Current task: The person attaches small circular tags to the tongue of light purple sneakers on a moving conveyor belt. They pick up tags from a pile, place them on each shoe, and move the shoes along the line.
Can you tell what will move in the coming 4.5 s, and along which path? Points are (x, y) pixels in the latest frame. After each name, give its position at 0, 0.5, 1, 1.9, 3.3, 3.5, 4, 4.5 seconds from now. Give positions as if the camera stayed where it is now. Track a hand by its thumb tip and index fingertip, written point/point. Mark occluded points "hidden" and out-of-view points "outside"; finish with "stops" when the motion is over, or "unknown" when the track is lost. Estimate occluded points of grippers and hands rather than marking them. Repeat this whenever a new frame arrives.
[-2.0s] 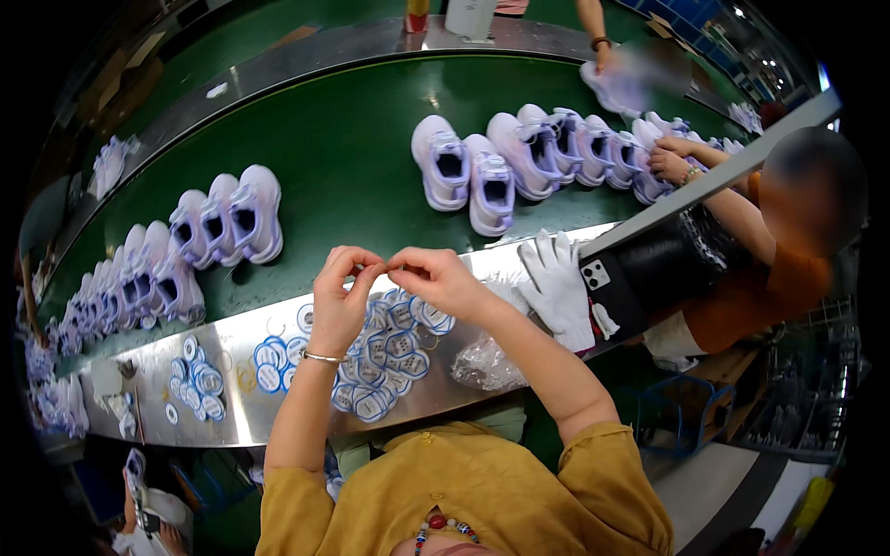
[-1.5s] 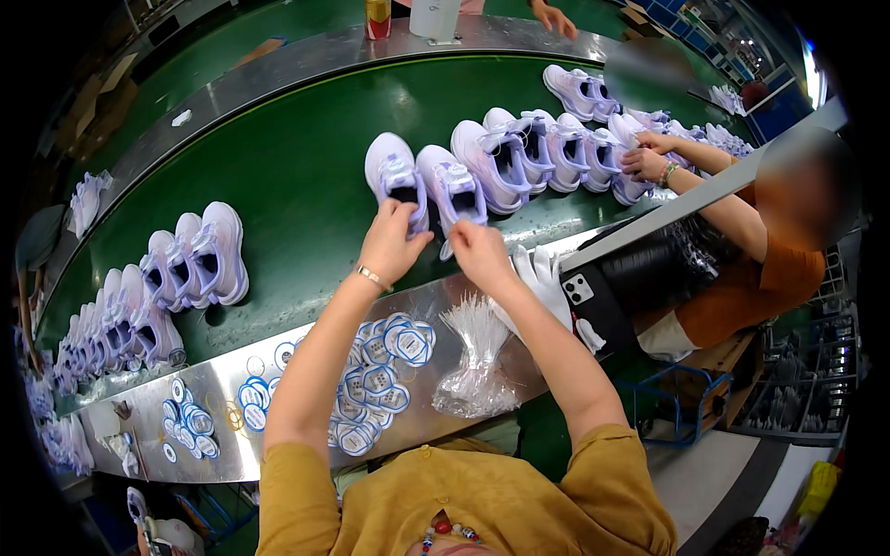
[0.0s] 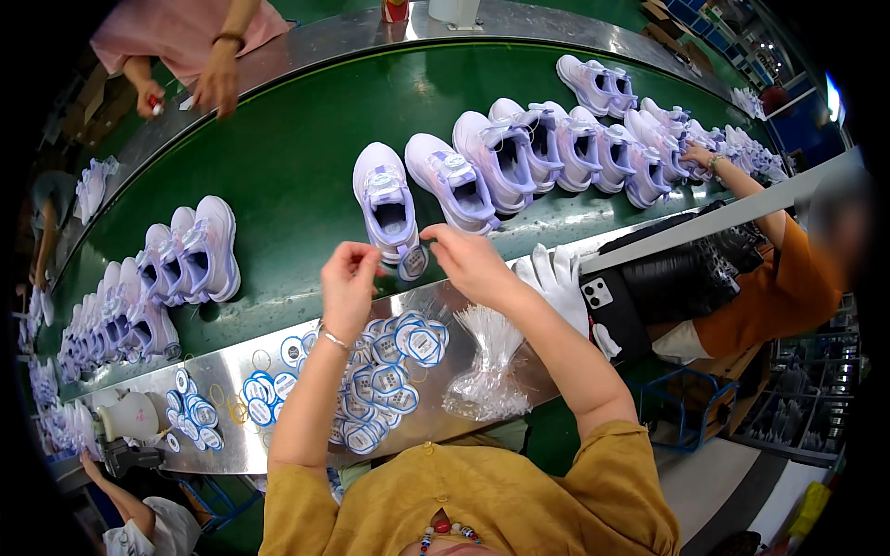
light purple sneaker: (385, 200) (383, 193) (374, 196) (368, 194) (174, 289) stops
light purple sneaker: (492, 161) (492, 161) (492, 161) (492, 161) (389, 218) (387, 221) (369, 231) (363, 234)
round blue and white tag: (413, 263) (413, 251) (404, 257) hidden (212, 331) stops
left hand: (378, 251)/(378, 252) (393, 232)/(395, 232) (374, 245)/(377, 229) (366, 249)/(359, 233) (393, 225)/(366, 192) (382, 228)/(366, 202) (383, 230)/(388, 214) (384, 250)/(391, 228)
right hand: (434, 246)/(429, 239) (417, 235)/(410, 227) (387, 234)/(387, 223) (370, 248)/(369, 233) (438, 210)/(442, 176) (423, 215)/(420, 190) (420, 230)/(406, 210) (386, 216)/(386, 211)

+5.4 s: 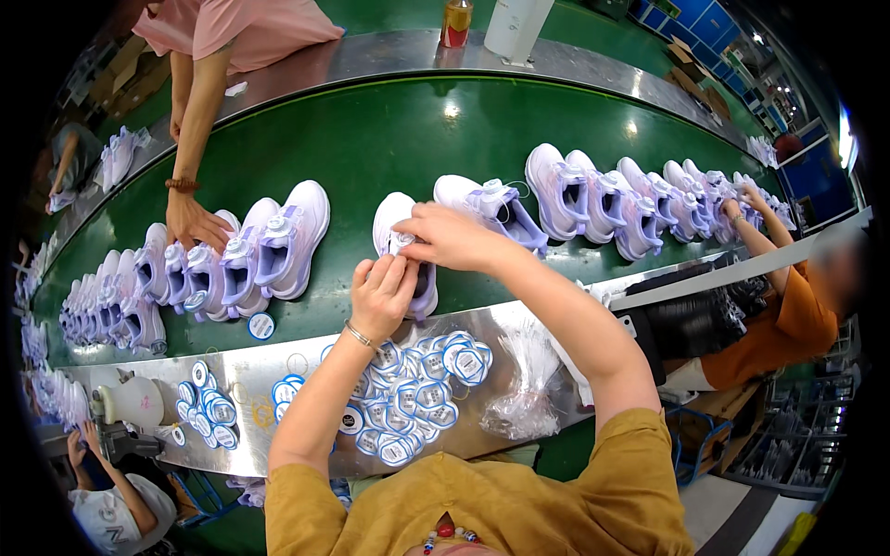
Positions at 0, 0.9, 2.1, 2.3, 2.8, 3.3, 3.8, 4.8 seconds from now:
light purple sneaker: (405, 253) (391, 254) (376, 257) (370, 259) (371, 240) (303, 250) stops
light purple sneaker: (491, 215) (491, 215) (491, 215) (450, 216) (442, 249) (427, 244) (424, 245) (410, 245)
left hand: (409, 278)/(415, 259) (398, 283)/(402, 262) (376, 282)/(384, 262) (362, 280)/(364, 260) (373, 251)/(356, 216) (406, 257)/(407, 241) (424, 260)/(427, 241) (405, 268)/(415, 246)
right hand: (409, 252)/(402, 235) (395, 254)/(391, 235) (385, 252)/(374, 234) (427, 235)/(425, 214) (466, 277)/(481, 249) (456, 248)/(450, 231) (431, 224)/(427, 217) (401, 241)/(409, 225)

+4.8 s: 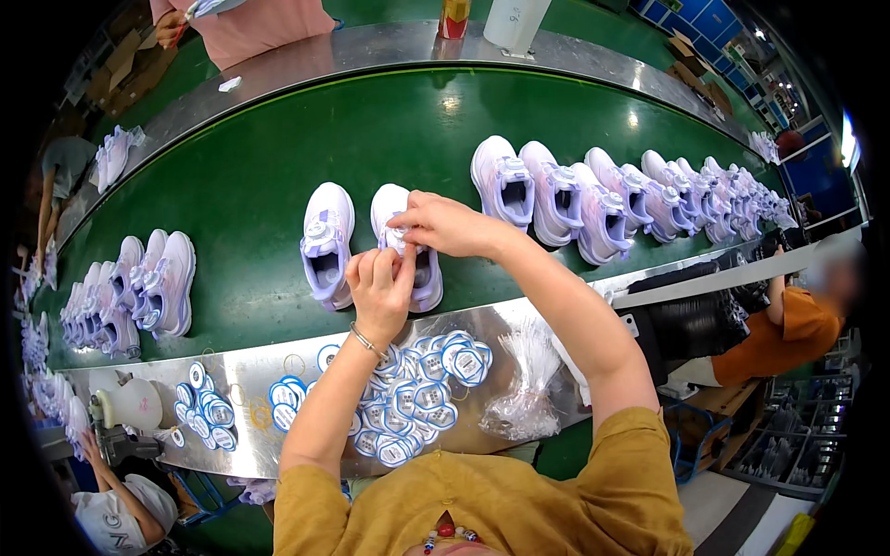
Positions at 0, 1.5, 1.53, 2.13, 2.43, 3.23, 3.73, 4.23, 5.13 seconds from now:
light purple sneaker: (328, 245) (328, 245) (328, 245) (328, 245) (328, 245) (297, 238) (372, 197) (376, 217) (361, 235)
light purple sneaker: (406, 246) (381, 250) (381, 251) (373, 250) (370, 252) (363, 255) (436, 215) (415, 227) (415, 227)
light purple sneaker: (502, 186) (502, 186) (502, 186) (502, 186) (502, 186) (473, 194) (479, 174) (468, 208) (468, 208)
light purple sneaker: (549, 193) (549, 193) (549, 193) (549, 193) (549, 193) (524, 183) (523, 180) (518, 229) (518, 229)
left hand: (402, 269)/(411, 247) (380, 275)/(384, 254) (379, 275)/(384, 254) (372, 277)/(374, 257) (368, 277)/(369, 258) (348, 277)/(303, 234) (447, 227)/(409, 197) (428, 252)/(400, 207) (475, 430)/(471, 414)
right hand: (397, 242)/(404, 226) (375, 246)/(379, 227) (374, 246)/(380, 227) (364, 248)/(376, 232) (358, 251)/(368, 234) (475, 242)/(492, 206) (480, 227)/(492, 186) (519, 256)/(531, 239) (492, 326)/(487, 317)

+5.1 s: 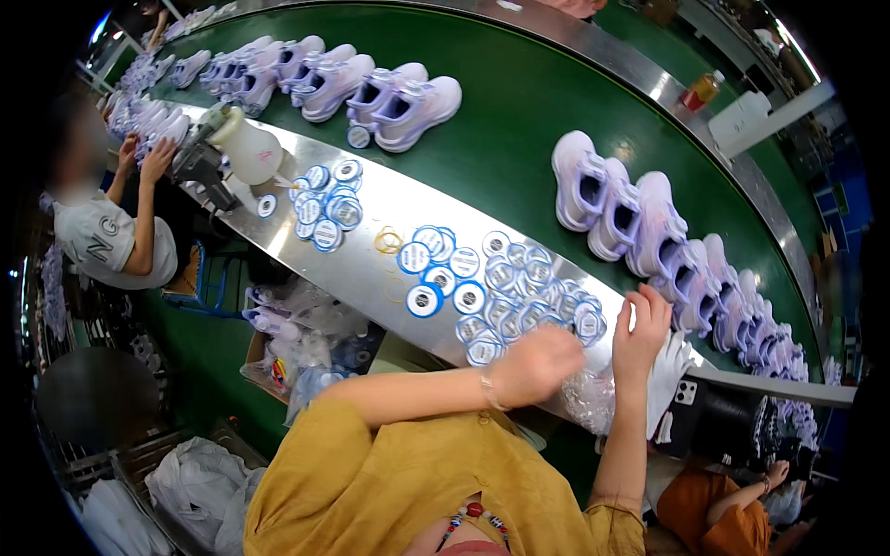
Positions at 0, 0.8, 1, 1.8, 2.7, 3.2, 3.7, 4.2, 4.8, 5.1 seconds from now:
light purple sneaker: (578, 181) (578, 181) (578, 181) (585, 173) (556, 178) (534, 165) stops
round blue and white tag: hidden hidden hidden (606, 254) (574, 240) (555, 233) (537, 224) (528, 207) (517, 209) hidden
bundle of round tags on strings: (338, 206) (345, 188) (366, 225) (404, 213) stops
left hand: (569, 369)/(582, 352) (322, 174)/(332, 176) (356, 183)/(364, 190) (590, 215)/(593, 197) (529, 211)/(529, 207) (512, 190)/(512, 193) (526, 203)/(524, 202) (515, 189)/(524, 173) stops
right hand: (629, 305)/(632, 295) (374, 197)/(369, 191) (385, 236)/(388, 227) (607, 234)/(602, 237) (571, 242)/(568, 246) (561, 230)/(557, 231) (544, 209)/(542, 208) (531, 188)/(529, 188) (522, 196)/(523, 196) (524, 194)/(525, 192)

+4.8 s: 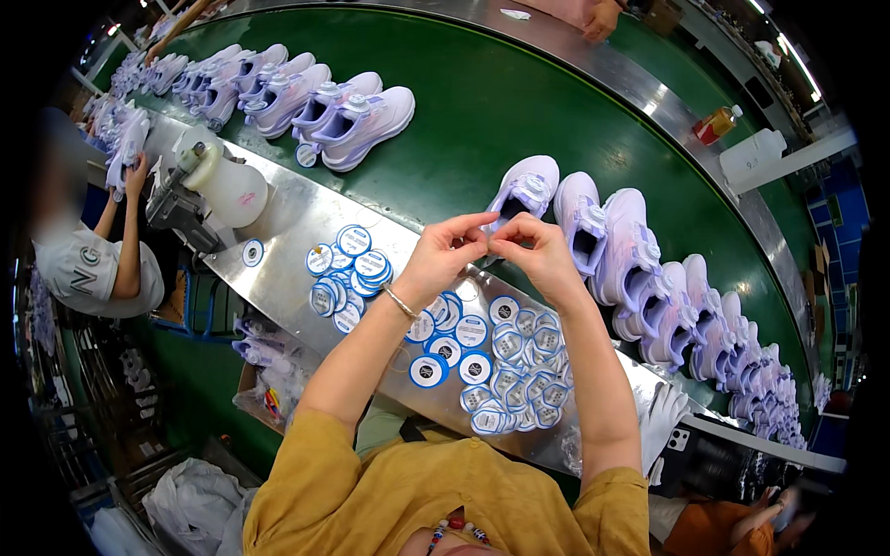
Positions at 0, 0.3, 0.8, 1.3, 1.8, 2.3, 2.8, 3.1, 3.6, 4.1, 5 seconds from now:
light purple sneaker: (623, 247) (623, 247) (623, 247) (623, 247) (623, 247) (623, 247) (623, 247) (623, 247) (623, 247) (590, 220) (599, 225)
round blue and white tag: (489, 260) hidden hidden hidden (462, 251) (467, 243) stops
bundle of round tags on strings: (369, 268) (369, 268) (369, 268) (369, 268) (369, 268) (350, 271) (359, 274) (404, 352) (562, 367) (531, 282) (540, 304)
left hand: (487, 246)/(496, 218) (486, 244)/(497, 215) (485, 245)/(495, 214) (483, 246)/(490, 215) (423, 256)/(408, 222) (320, 254)/(326, 252) (336, 249)/(341, 247) (383, 275)/(391, 279) (588, 270)/(588, 277) (579, 266)/(581, 256) (581, 272)/(576, 251)
right hand: (495, 246)/(497, 245) (498, 243)/(499, 240) (496, 246)/(496, 245) (491, 245)/(494, 243) (479, 234)/(480, 226) (368, 265)/(358, 253) (384, 276)/(383, 270) (433, 322)/(434, 311) (619, 375)/(615, 370) (607, 303)/(601, 305) (604, 295)/(597, 294)

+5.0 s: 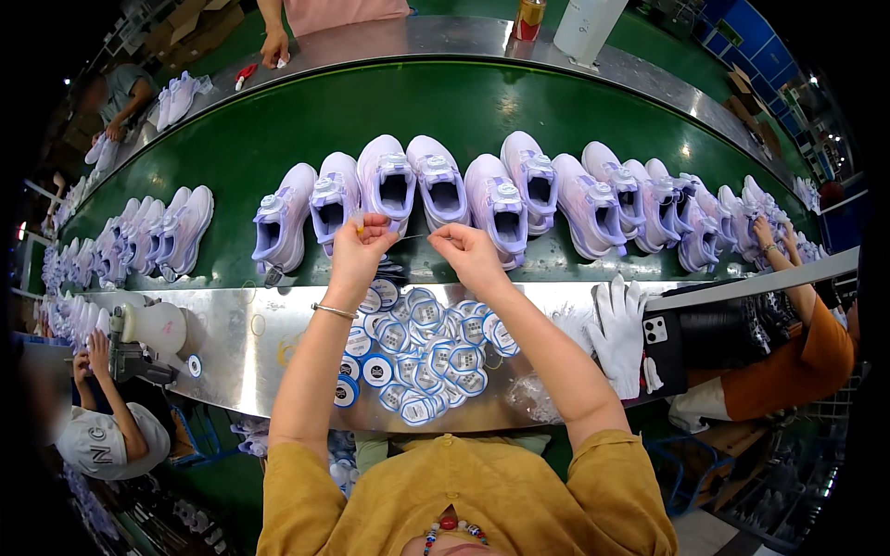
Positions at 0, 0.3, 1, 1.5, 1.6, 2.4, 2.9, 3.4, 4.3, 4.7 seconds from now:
light purple sneaker: (385, 186) (384, 186) (367, 195) (367, 195) (367, 195) (360, 191) (361, 189) (362, 189) (351, 204) (351, 204)
bundle of round tags on strings: (378, 284) (379, 281) (357, 277) (365, 276) (361, 279) (354, 275) (364, 276) (370, 279) (350, 340) (382, 309)
left hand: (395, 235)/(384, 220) (395, 230)/(391, 225) (361, 229)/(361, 228) (369, 231)/(369, 234) (368, 228)/(367, 231) (356, 233)/(359, 208) (355, 237)/(355, 208) (353, 238)/(352, 209) (317, 218)/(351, 202) (358, 218)/(389, 221)
right hand: (434, 240)/(432, 242) (430, 237)/(429, 240) (413, 254)/(408, 246) (380, 235)/(378, 233) (376, 233)/(374, 228) (370, 224)/(369, 225) (366, 231)/(366, 230) (360, 240)/(363, 237) (379, 288)/(369, 266) (438, 306)/(453, 287)

